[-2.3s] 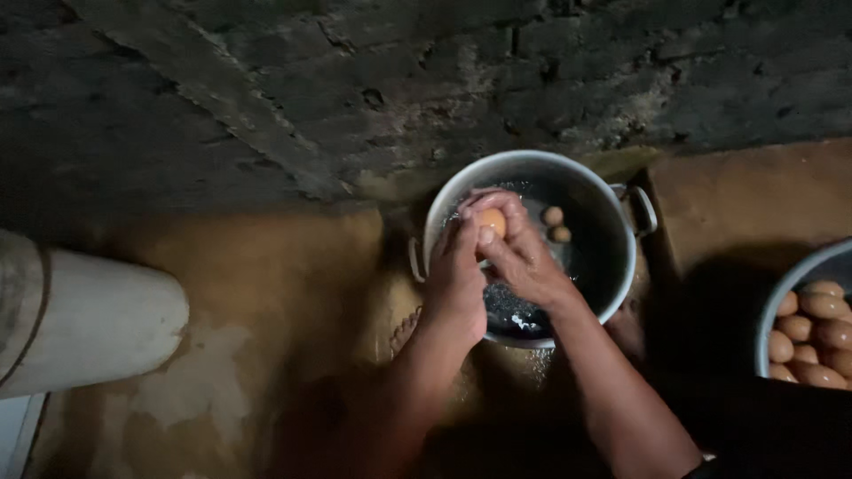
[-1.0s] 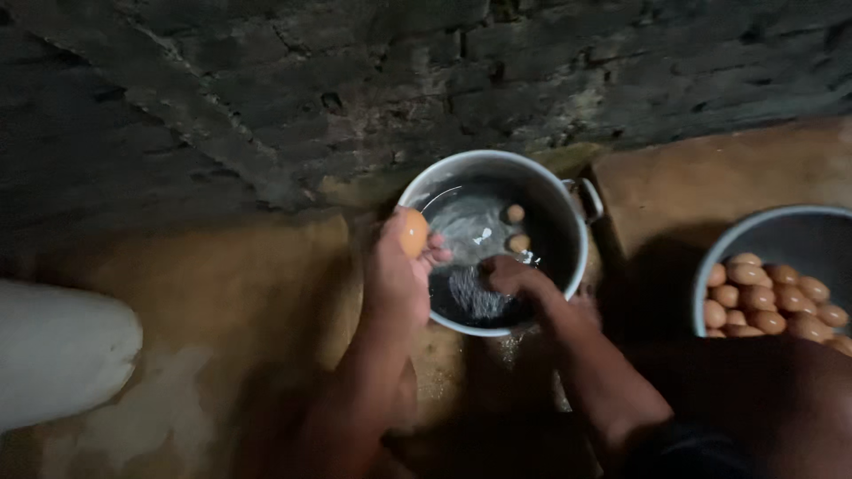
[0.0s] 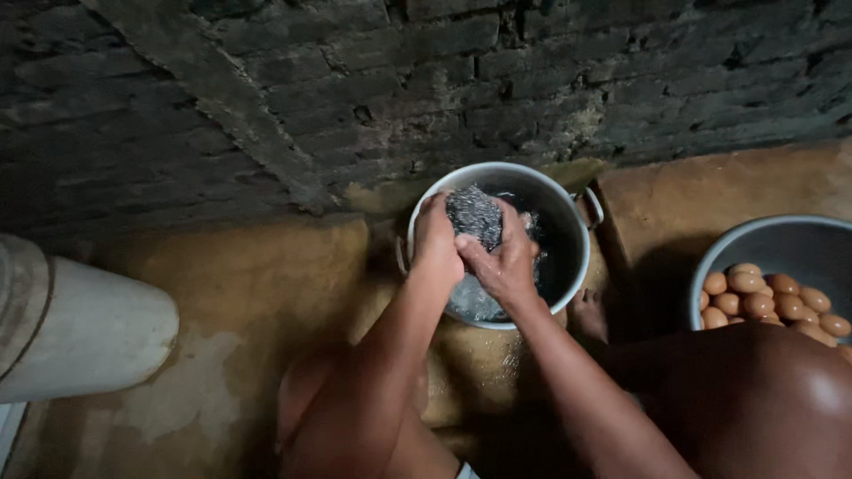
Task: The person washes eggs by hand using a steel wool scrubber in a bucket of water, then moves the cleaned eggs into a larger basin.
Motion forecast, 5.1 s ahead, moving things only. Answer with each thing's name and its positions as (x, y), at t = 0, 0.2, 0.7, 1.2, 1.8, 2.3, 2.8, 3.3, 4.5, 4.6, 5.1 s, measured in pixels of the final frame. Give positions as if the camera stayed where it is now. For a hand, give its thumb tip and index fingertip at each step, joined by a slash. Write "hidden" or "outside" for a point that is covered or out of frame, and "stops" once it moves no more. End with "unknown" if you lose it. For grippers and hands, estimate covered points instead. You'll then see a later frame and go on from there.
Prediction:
steel wool scrubber: (474, 218) (487, 221) (499, 211) (498, 214) (502, 203) (492, 210) (512, 202) (509, 199) (491, 209) (492, 214) (518, 202)
left hand: (449, 189)/(458, 191) (479, 190)/(484, 194) (456, 204)/(469, 213) (480, 191)/(488, 195) (471, 185)/(485, 204) (464, 190)/(470, 191) (468, 202)/(485, 221) (479, 200)/(481, 209) (447, 189)/(462, 202) (461, 189)/(464, 192) (479, 187)/(485, 207)
right hand: (454, 236)/(484, 195) (480, 211)/(491, 201) (486, 206)/(513, 179) (475, 222)/(502, 190) (495, 201)/(517, 183) (467, 223)/(505, 186) (497, 189)/(509, 182) (510, 199)/(517, 196) (467, 229)/(503, 185) (462, 230)/(505, 189) (502, 210)/(529, 189)

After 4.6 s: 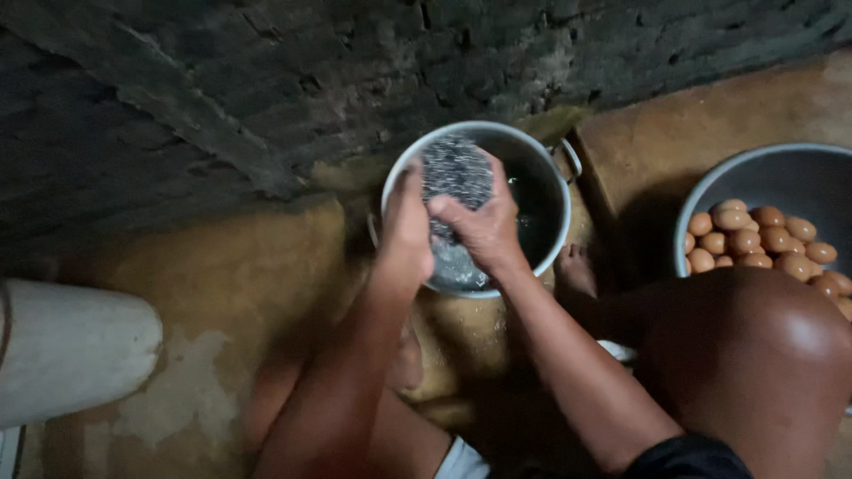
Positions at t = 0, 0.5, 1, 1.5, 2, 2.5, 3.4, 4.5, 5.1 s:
brown egg: hidden (440, 200) (435, 200) (431, 201) (426, 202) (423, 189) (415, 166) (439, 201) (427, 198)
steel wool scrubber: (455, 178) (481, 161) (464, 176) (464, 173) (467, 173) (455, 177) (455, 176) (477, 162) (473, 173)
left hand: (419, 155)/(426, 157) (435, 150)/(447, 171) (412, 153)/(432, 170) (401, 160)/(434, 170) (417, 157)/(436, 182) (423, 156)/(424, 153) (403, 152)/(420, 148) (404, 152)/(441, 180) (382, 146)/(432, 171)
right hand: (425, 200)/(468, 149) (465, 172)/(493, 146) (444, 201)/(480, 143) (445, 203)/(482, 139) (445, 197)/(480, 143) (430, 218)/(475, 139) (425, 214)/(480, 140) (452, 167)/(473, 148) (460, 162)/(473, 147)

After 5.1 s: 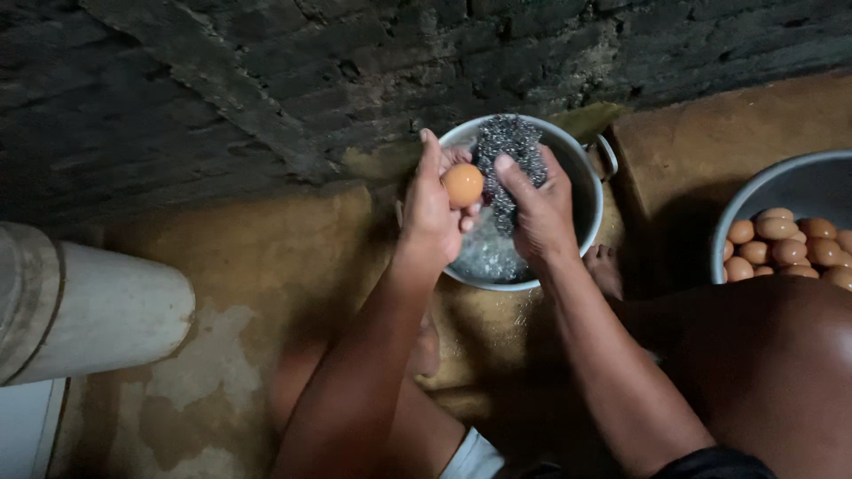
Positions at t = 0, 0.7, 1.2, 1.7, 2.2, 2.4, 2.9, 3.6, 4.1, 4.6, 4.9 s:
brown egg: (462, 185) (446, 159) (436, 153) (448, 164) (444, 166) (442, 167) (439, 168) (442, 160) (428, 164) (422, 162) (415, 159)
steel wool scrubber: (510, 162) (482, 192) (493, 178) (490, 176) (489, 177) (488, 179) (478, 185) (466, 192) (474, 185) (493, 187) (508, 182)
left hand: (421, 131)/(468, 160) (425, 136)/(450, 155) (454, 136)/(432, 139) (443, 136)/(437, 152) (434, 134)/(441, 147) (431, 135)/(429, 149) (429, 146)/(428, 147) (435, 146)/(429, 145) (417, 142)/(417, 143) (409, 141)/(409, 144) (400, 143)/(407, 145)
right hand: (497, 151)/(511, 137) (461, 208)/(477, 164) (471, 190)/(501, 142) (470, 186)/(493, 149) (470, 187)/(492, 151) (472, 188)/(493, 151) (462, 198)/(481, 157) (459, 208)/(460, 165) (473, 208)/(474, 163) (482, 193)/(498, 147) (501, 182)/(518, 138)

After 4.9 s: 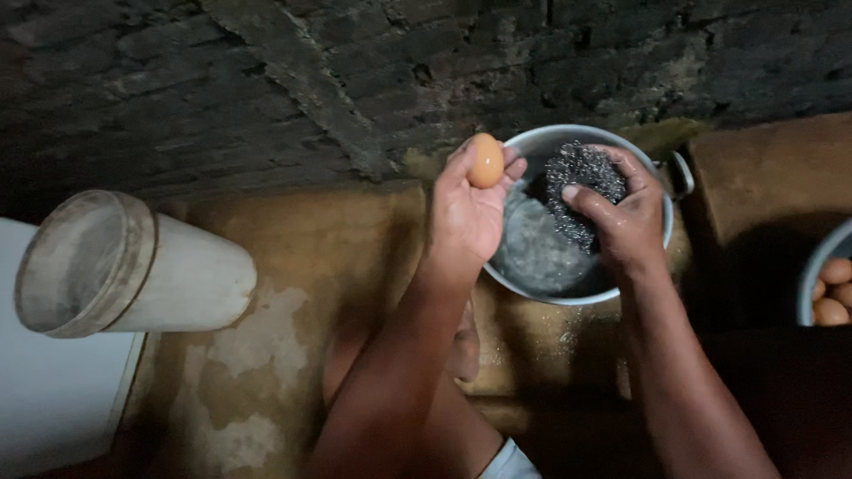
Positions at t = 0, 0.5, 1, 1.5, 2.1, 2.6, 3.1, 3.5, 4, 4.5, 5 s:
brown egg: (485, 161) (493, 155) (498, 163) (517, 171) (571, 204) (585, 221) (588, 224) (587, 217) (599, 195) (638, 179) (654, 182)
steel wool scrubber: (583, 189) (568, 191) (559, 203) (565, 267) (565, 267) (565, 267) (565, 267) (565, 267) (565, 267) (565, 267) hidden
left hand: (471, 144)/(478, 146) (490, 158)/(493, 128) (513, 194)/(499, 136) (537, 199)/(518, 142) (597, 237)/(573, 162) (610, 258)/(598, 178) (602, 263)/(590, 200) (594, 241)/(596, 194) (578, 202)/(595, 166) (625, 176)/(641, 155) (628, 163)/(661, 165)
right hand: (571, 190)/(593, 146) (556, 195)/(572, 164) (549, 206)/(560, 177) (540, 216)/(559, 197) (601, 214)/(612, 163) (613, 233)/(619, 191) (609, 245)/(611, 191) (620, 232)/(616, 190) (632, 224)/(625, 170) (666, 205)/(652, 157) (693, 208)/(669, 171)

